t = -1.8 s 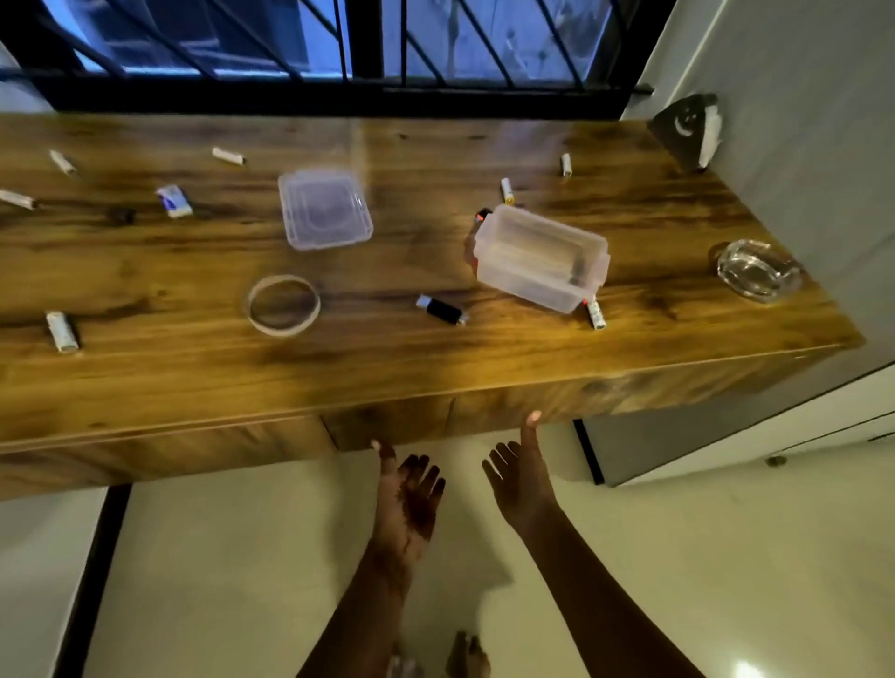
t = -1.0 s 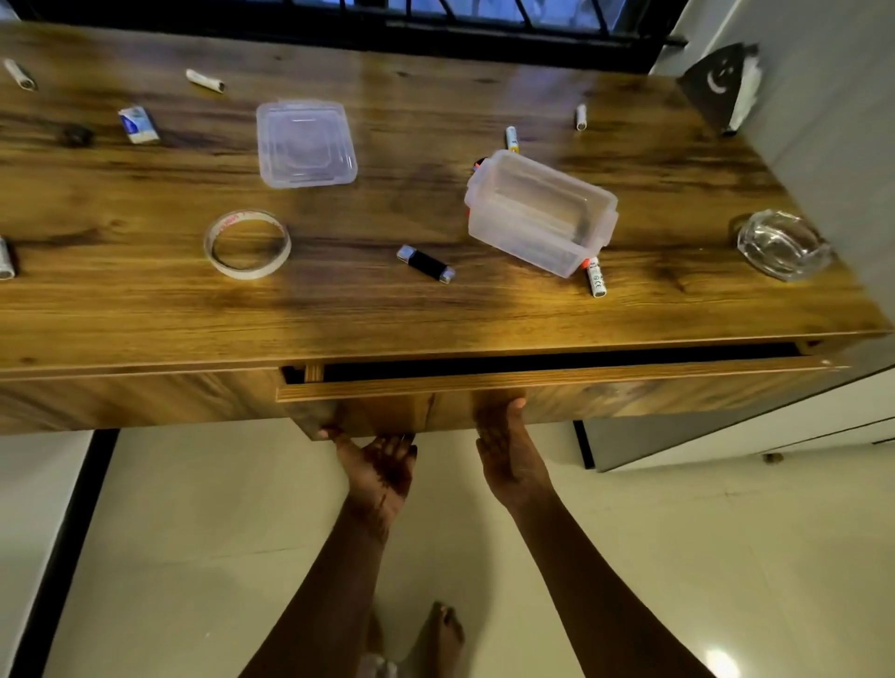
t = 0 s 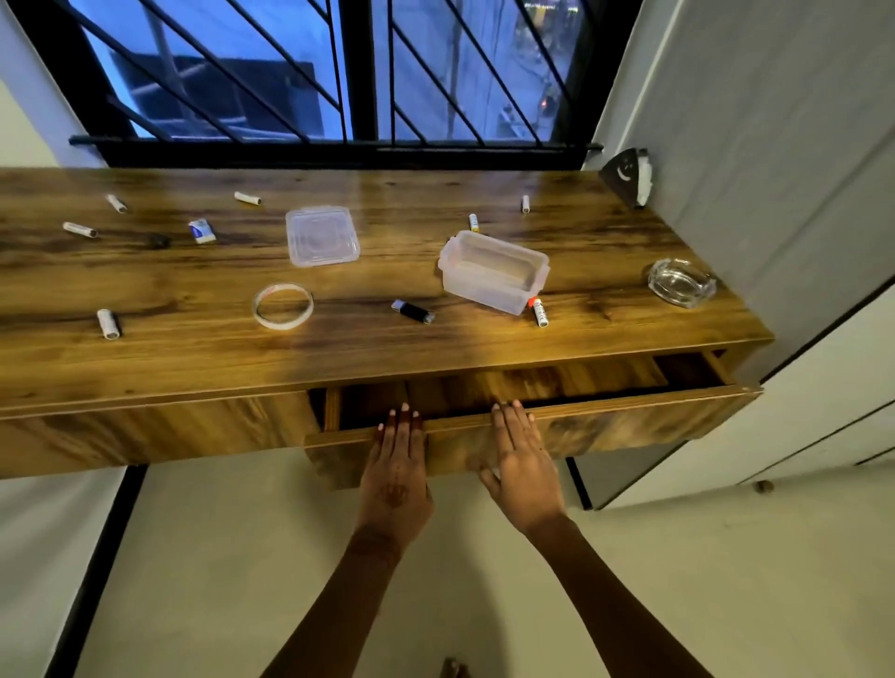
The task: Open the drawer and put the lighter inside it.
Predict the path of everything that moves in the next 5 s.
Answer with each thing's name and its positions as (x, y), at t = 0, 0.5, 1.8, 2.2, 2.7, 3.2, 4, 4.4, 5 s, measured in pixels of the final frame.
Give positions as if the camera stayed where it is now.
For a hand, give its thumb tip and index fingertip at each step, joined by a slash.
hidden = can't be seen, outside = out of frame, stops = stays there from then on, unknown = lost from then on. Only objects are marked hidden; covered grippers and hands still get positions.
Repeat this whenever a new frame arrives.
wooden drawer: (538, 414) (537, 453) (552, 457) stops
black lighter with silver ends: (413, 310) (413, 310) (407, 308) (409, 312) (396, 434) (379, 448) (377, 428) stops
small black and red gadget: (450, 240) (450, 240) (450, 240) (450, 240) (450, 240) (450, 240) hidden hidden (362, 351)
left hand: (411, 497)/(409, 433) (424, 579)/(416, 487) (346, 348)/(314, 317) (342, 346)/(306, 314) (329, 362)/(326, 337) (327, 366)/(326, 343) (337, 368)/(338, 336) stops
right hand: (480, 480)/(502, 416) (492, 559)/(521, 483) (410, 313)/(419, 295) (413, 315)/(420, 309) (390, 443)/(405, 444) (391, 434)/(404, 436) (436, 239)/(446, 227) (434, 227)/(434, 218) (399, 409)/(400, 392)

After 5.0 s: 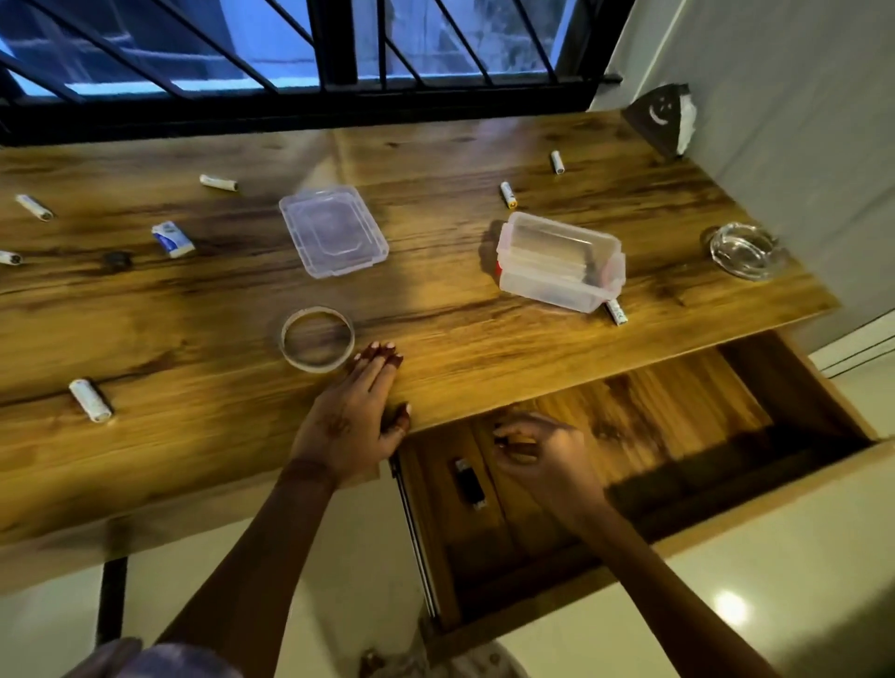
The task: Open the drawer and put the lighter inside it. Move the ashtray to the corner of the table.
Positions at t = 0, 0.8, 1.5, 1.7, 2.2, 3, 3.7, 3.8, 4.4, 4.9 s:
wooden drawer: (636, 475) (636, 475) (637, 477) (624, 451) (602, 410) (624, 393) hidden hidden hidden hidden
small black and red gadget: (503, 440) (517, 526) (517, 526) (517, 526) hidden hidden hidden hidden hidden hidden
left hand: (403, 407)/(387, 364) (428, 421)/(391, 384) (517, 646)/(472, 473) (500, 602)/(448, 443) (443, 489)/(414, 396) (469, 423)/(426, 371) (537, 239)/(505, 199) (553, 219)/(518, 177) (680, 211)/(660, 176) (732, 265)/(721, 233)
right hand: (495, 456)/(490, 435) (517, 503)/(526, 467) (550, 591)/(588, 461) (536, 548)/(567, 427) (501, 444)/(523, 371) (491, 424)/(520, 365) (617, 236)/(657, 220) (630, 223)/(667, 209) (712, 232)/(766, 226) (720, 263)/(776, 249)

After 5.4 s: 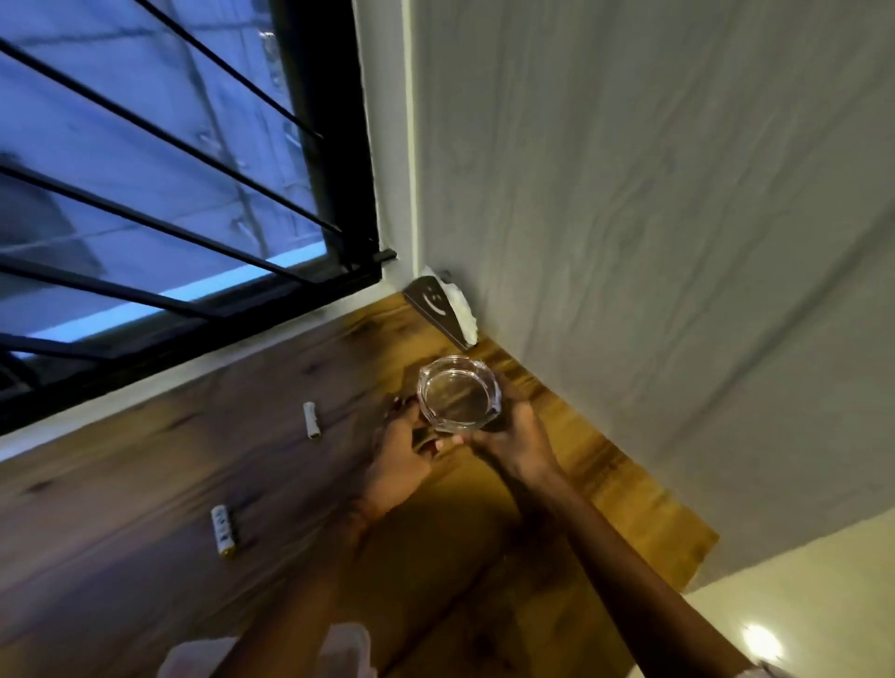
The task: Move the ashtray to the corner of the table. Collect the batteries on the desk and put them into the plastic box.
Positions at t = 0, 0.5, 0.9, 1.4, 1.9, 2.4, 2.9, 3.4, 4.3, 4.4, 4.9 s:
glass ashtray: (459, 393) (395, 334) (391, 329) (387, 325) (383, 336) stops
clear plastic box: (266, 657) (266, 657) (266, 657) (266, 657) (266, 657) outside outside outside outside stops
white battery: (222, 530) (222, 530) (222, 530) (222, 530) (222, 530) (222, 530) (222, 530) (222, 530) (222, 530) (222, 530) (205, 516)
left hand: (454, 442)/(434, 400) (405, 374)/(380, 358) (408, 370)/(381, 351) (384, 381)/(347, 338) (258, 576)/(239, 508) outside outside outside outside outside outside
right hand: (449, 441)/(472, 380) (409, 362)/(408, 322) (399, 354)/(400, 317) (383, 374)/(382, 311) (337, 510)/(367, 436) outside outside/(202, 622) outside/(316, 664) outside outside (194, 534)/(202, 525)

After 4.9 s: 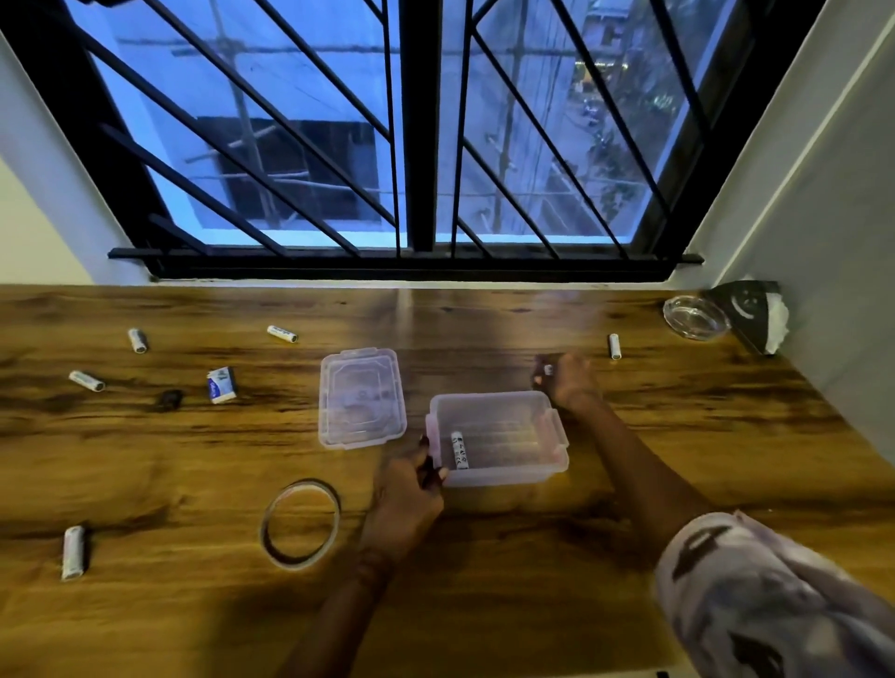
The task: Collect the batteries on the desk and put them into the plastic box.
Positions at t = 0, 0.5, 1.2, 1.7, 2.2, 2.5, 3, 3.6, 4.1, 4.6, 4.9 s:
white battery: (548, 369) (475, 419) (458, 450) stops
white battery: (614, 347) (614, 347) hidden hidden (485, 434) (472, 450) hidden hidden hidden hidden (471, 455)
white battery: (282, 333) (282, 333) (282, 333) (282, 333) (282, 333) (282, 333) (282, 333) (272, 328) (272, 384) (429, 415) (491, 437)
white battery: (73, 552) (73, 552) (73, 552) (73, 552) (73, 552) (73, 552) (73, 552) (69, 541) (177, 474) (421, 423) (487, 443)
left hand: (441, 467)/(441, 431) (434, 474)/(441, 434) (431, 478)/(439, 435) (439, 473)/(437, 444) (434, 473)/(435, 439) (444, 471)/(439, 441) (281, 471)/(276, 450) (86, 530)/(55, 545) (176, 458)/(196, 471) (417, 439)/(431, 422) (441, 441)/(446, 427)
right hand: (539, 375)/(540, 374) (473, 419)/(472, 414) (581, 352)/(598, 344) (598, 365)/(601, 369) (486, 439)/(483, 432) (477, 432)/(477, 434) (343, 374)/(347, 382) (268, 347)/(264, 335) (259, 380)/(257, 369) (409, 436)/(417, 405) (480, 448)/(482, 429)

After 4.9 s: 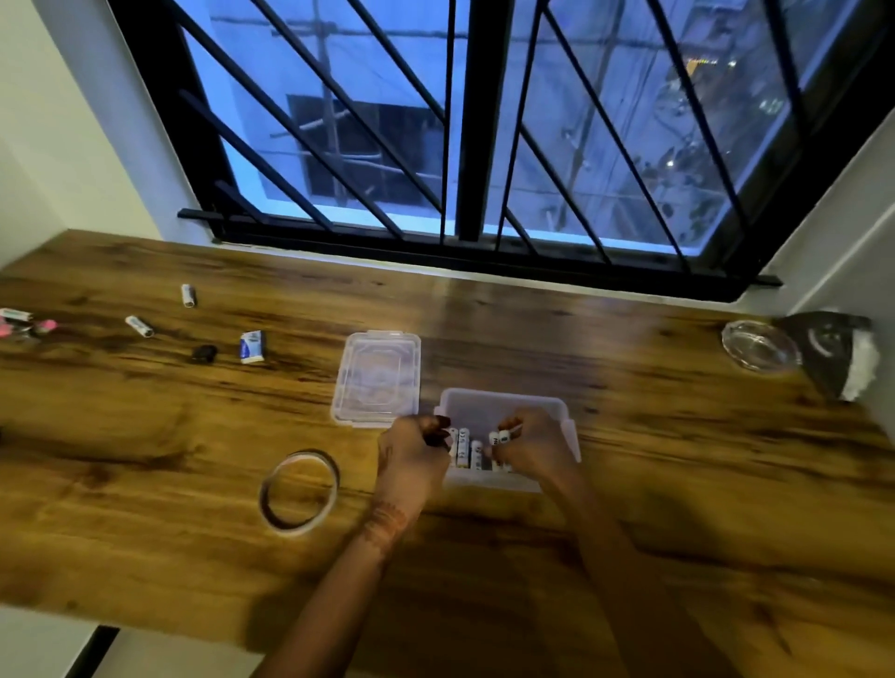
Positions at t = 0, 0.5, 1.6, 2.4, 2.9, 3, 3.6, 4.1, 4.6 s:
white battery: (138, 326) (138, 326) hidden (229, 387) (491, 412) (514, 427) hidden hidden hidden
white battery: outside outside outside (205, 380) (479, 415) (503, 431) hidden hidden hidden
left hand: (446, 436)/(454, 423) (422, 430)/(433, 418) outside (197, 368)/(211, 372) (422, 428)/(425, 413) (441, 434)/(440, 424) (419, 421)/(418, 408) (215, 372)/(222, 374) outside
right hand: (487, 450)/(493, 431) (479, 401)/(480, 395) (114, 327)/(119, 323) (198, 370)/(220, 366) (469, 417)/(476, 399) (490, 440)/(496, 426) (491, 393)/(491, 386) (237, 334)/(245, 332) (160, 302)/(180, 288)

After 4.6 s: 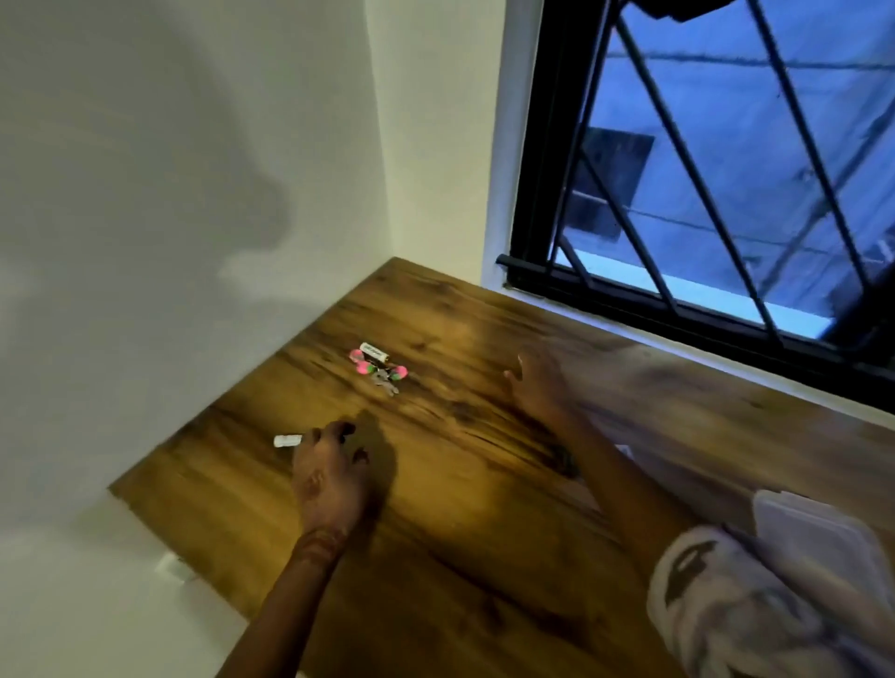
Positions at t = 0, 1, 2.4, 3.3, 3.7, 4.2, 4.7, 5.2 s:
clear plastic lid: (825, 552) (825, 552) (825, 552) (825, 552) (825, 552) (803, 570) (869, 560) outside
white battery: hidden hidden (770, 557) outside hidden hidden hidden hidden
white battery: (291, 440) (318, 425) (764, 571) outside hidden hidden hidden hidden
white battery: (373, 352) (374, 351) (779, 553) outside hidden hidden hidden hidden
left hand: (359, 453)/(348, 427) (322, 427)/(313, 417) (769, 600)/(779, 576) outside outside (844, 658)/(792, 593) (807, 551)/(816, 535) outside
right hand: (506, 374)/(518, 357) (388, 352)/(380, 351) (761, 578)/(755, 567) outside outside (866, 677)/(854, 623) outside outside

